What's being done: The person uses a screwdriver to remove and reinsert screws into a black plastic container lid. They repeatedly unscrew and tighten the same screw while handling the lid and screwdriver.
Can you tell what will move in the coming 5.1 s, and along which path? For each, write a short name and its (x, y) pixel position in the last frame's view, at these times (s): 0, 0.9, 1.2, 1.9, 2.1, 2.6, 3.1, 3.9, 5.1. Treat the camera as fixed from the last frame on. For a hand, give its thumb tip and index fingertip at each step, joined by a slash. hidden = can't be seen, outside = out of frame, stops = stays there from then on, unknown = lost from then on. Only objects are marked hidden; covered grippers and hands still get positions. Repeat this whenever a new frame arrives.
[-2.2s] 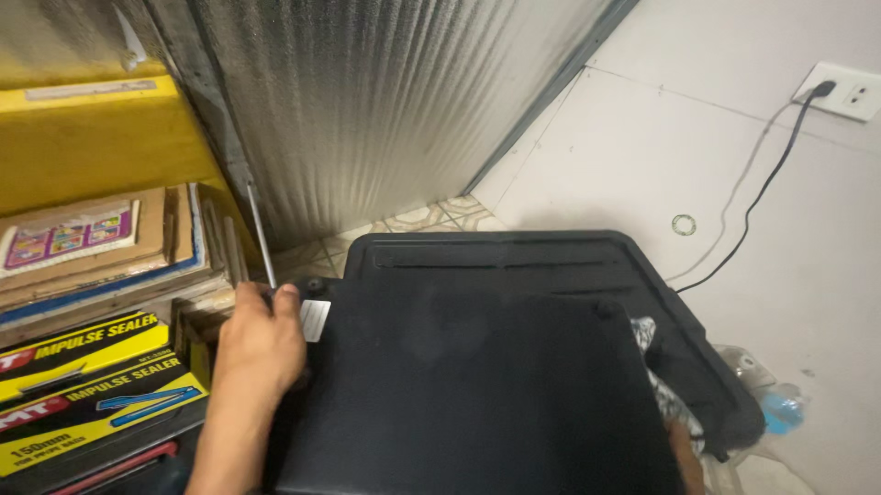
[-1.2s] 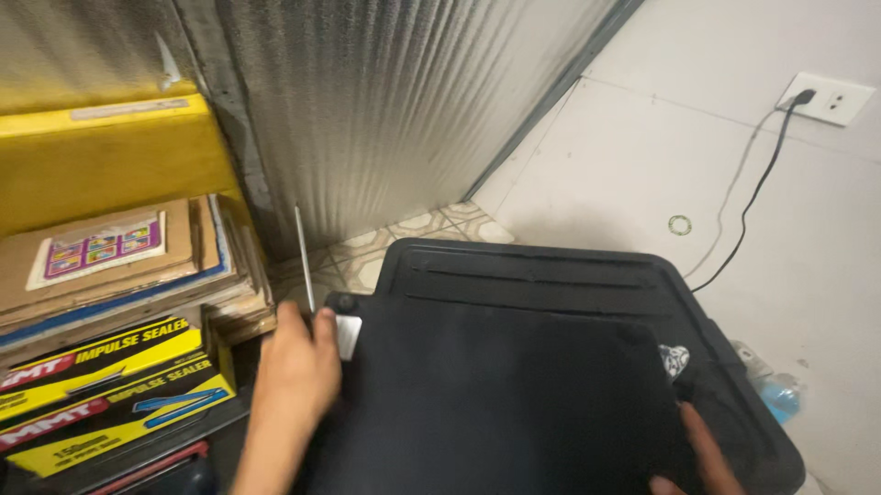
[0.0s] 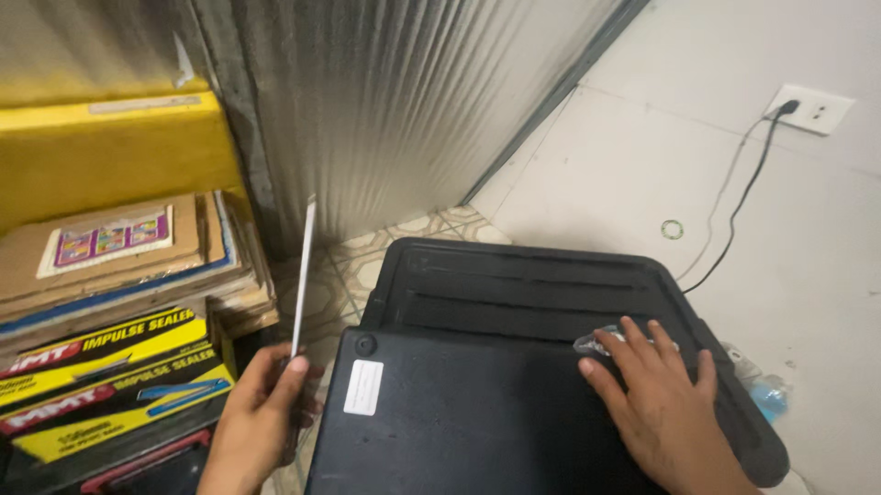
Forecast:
long screwdriver with translucent dark handle: (299, 313) (359, 282) (354, 325) (347, 395) (348, 390) (350, 378) (351, 400) hidden (412, 280)
black plastic case with rubber feet and white label: (502, 447) (519, 438) (526, 437) (536, 411) (531, 398) (524, 344) (528, 351) (512, 361) (509, 360)
left hand: (304, 359)/(309, 354) (361, 318)/(359, 313) (357, 355)/(358, 360) (337, 404)/(347, 382) (327, 408)/(344, 390) (354, 417)/(341, 385) (358, 420)/(350, 387) (333, 420)/(335, 396) (389, 320)/(416, 260)
right hand: (590, 371)/(599, 330) (479, 336)/(498, 340) (466, 337)/(499, 337) (476, 280)/(506, 311) (472, 272)/(497, 295) (484, 242)/(500, 254) (472, 238)/(483, 245) (478, 240)/(487, 259) (466, 263)/(476, 275)

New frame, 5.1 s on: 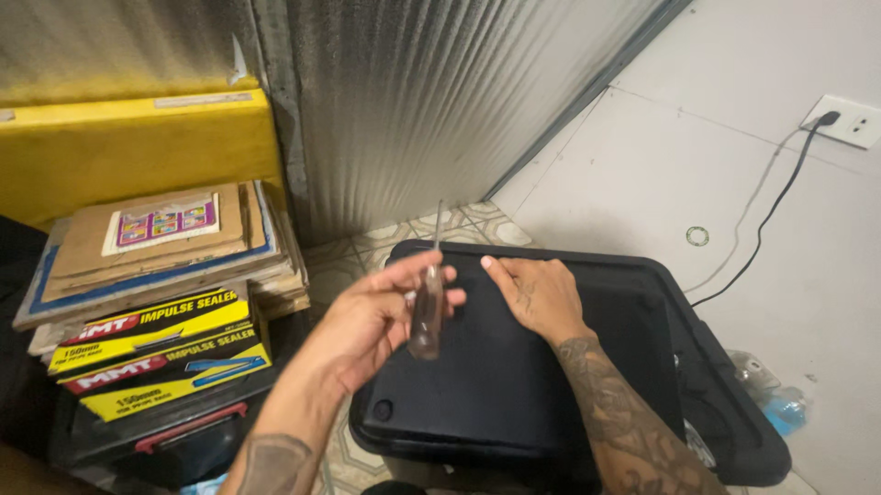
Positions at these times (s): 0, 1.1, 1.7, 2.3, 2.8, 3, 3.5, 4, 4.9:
long screwdriver with translucent dark handle: (434, 275) (325, 161) (365, 254) (351, 256) (348, 285) (350, 290) (353, 292) (337, 316) (286, 257)
black plastic case with rubber feet and white label: (523, 357) (526, 352) (511, 355) (520, 374) (520, 410) (521, 420) (521, 421) (517, 459) outside
left hand: (411, 311)/(438, 256) (356, 160)/(329, 139) (390, 248)/(385, 247) (373, 247)/(376, 259) (369, 285)/(374, 293) (369, 292)/(374, 300) (373, 297)/(375, 305) (362, 310)/(364, 320) (301, 161)/(302, 205)
right hand: (485, 261)/(494, 273) (483, 260)/(499, 286) (514, 296)/(514, 276) (683, 312)/(679, 289) (698, 337)/(659, 336) (696, 337)/(648, 339) (685, 344)/(645, 347) (688, 370)/(645, 361) (403, 368)/(398, 349)

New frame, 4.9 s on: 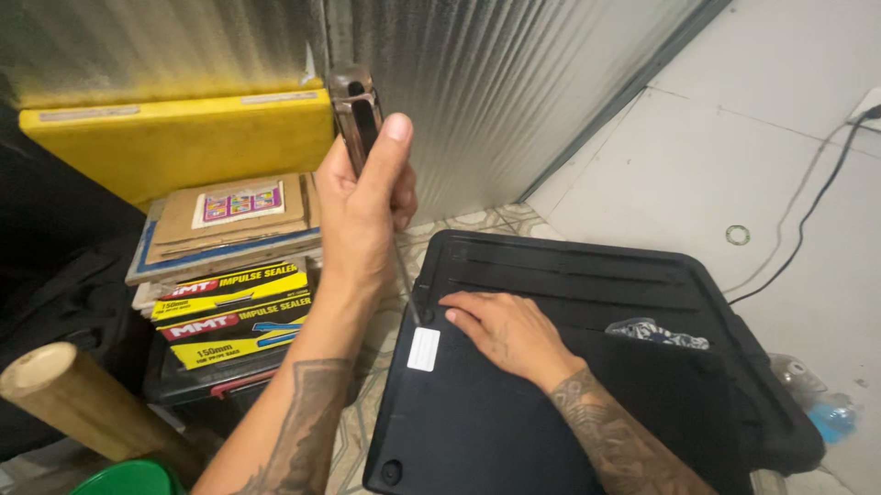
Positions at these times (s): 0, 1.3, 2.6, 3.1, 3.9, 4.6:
long screwdriver with translucent dark handle: (379, 199) (409, 193) (421, 205) (434, 202) (422, 206) (424, 204)
left hand: (398, 127)/(391, 162) (423, 133)/(425, 142) (446, 164)/(427, 112) (465, 159)/(442, 100) (454, 161)/(432, 89) (454, 154)/(415, 91)
right hand: (449, 316)/(444, 303) (420, 296)/(416, 293) (432, 289)/(424, 291) (428, 291)/(423, 293) (427, 290)/(420, 291) (422, 292)/(415, 277)

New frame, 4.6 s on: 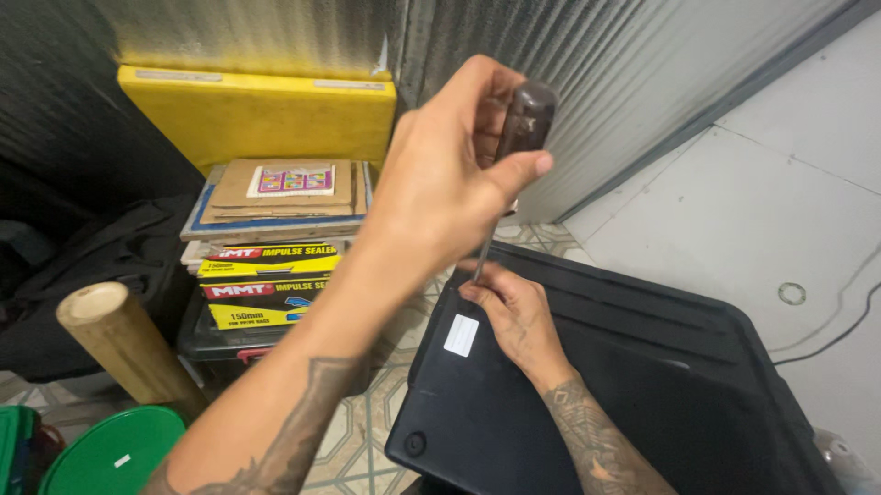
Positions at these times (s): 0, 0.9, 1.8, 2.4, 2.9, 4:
left hand: (542, 159)/(514, 94) (539, 158)/(526, 77) (563, 165)/(527, 100) (540, 170)/(532, 99) (554, 175)/(524, 114) (569, 176)/(508, 111)

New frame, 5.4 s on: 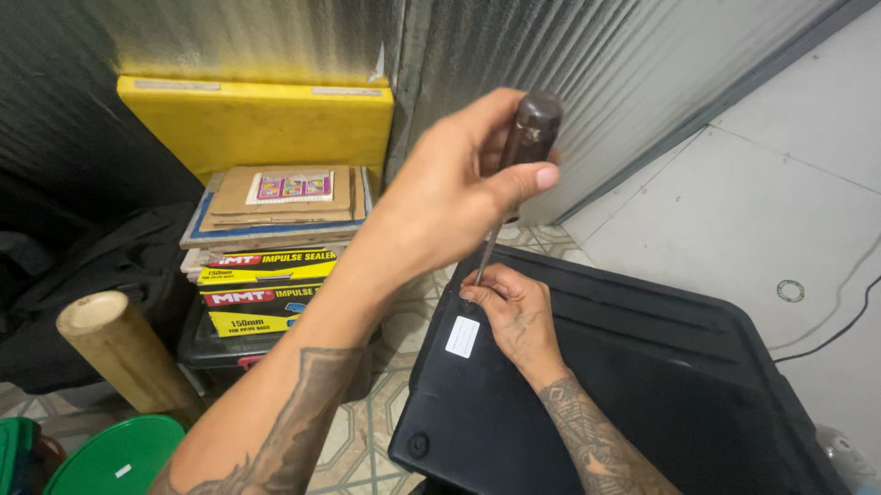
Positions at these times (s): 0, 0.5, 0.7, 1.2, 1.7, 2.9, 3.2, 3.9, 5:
long screwdriver with translucent dark handle: (502, 213) (492, 208) (491, 207) (491, 203) (485, 199) (496, 195) (494, 193) (495, 190) (507, 196)
left hand: (561, 175)/(545, 124) (542, 175)/(522, 118) (542, 173)/(500, 120) (547, 165)/(513, 122) (561, 158)/(516, 91) (550, 154)/(546, 44) (545, 140)/(525, 47) (545, 153)/(520, 81) (544, 163)/(536, 77)

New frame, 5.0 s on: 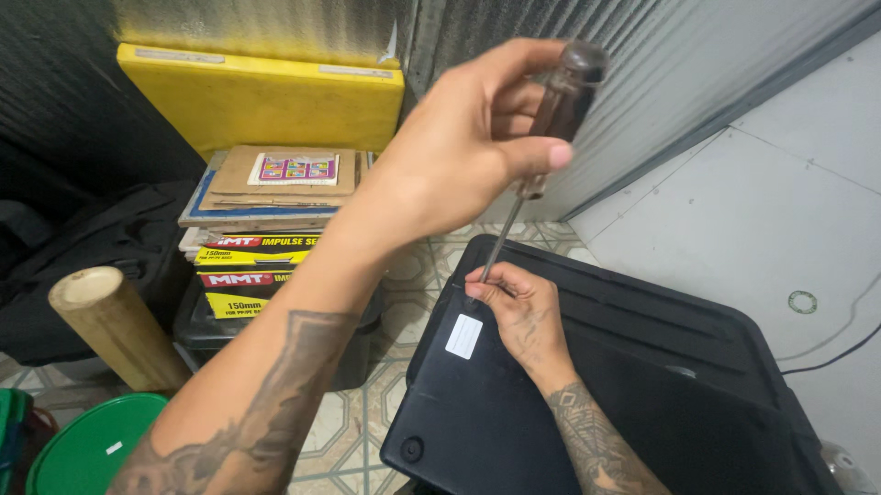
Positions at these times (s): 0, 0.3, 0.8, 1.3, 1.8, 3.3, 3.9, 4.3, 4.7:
long screwdriver with translucent dark handle: (527, 190) (516, 188) (502, 182) (493, 176) (514, 176) (515, 184) (513, 185) (536, 177) (515, 180)
left hand: (572, 154)/(568, 58) (576, 154)/(572, 84) (575, 154)/(546, 75) (574, 137)/(517, 94) (567, 168)/(551, 116) (571, 149)/(568, 101) (570, 164)/(537, 109) (548, 162)/(565, 93) (566, 163)/(524, 110)

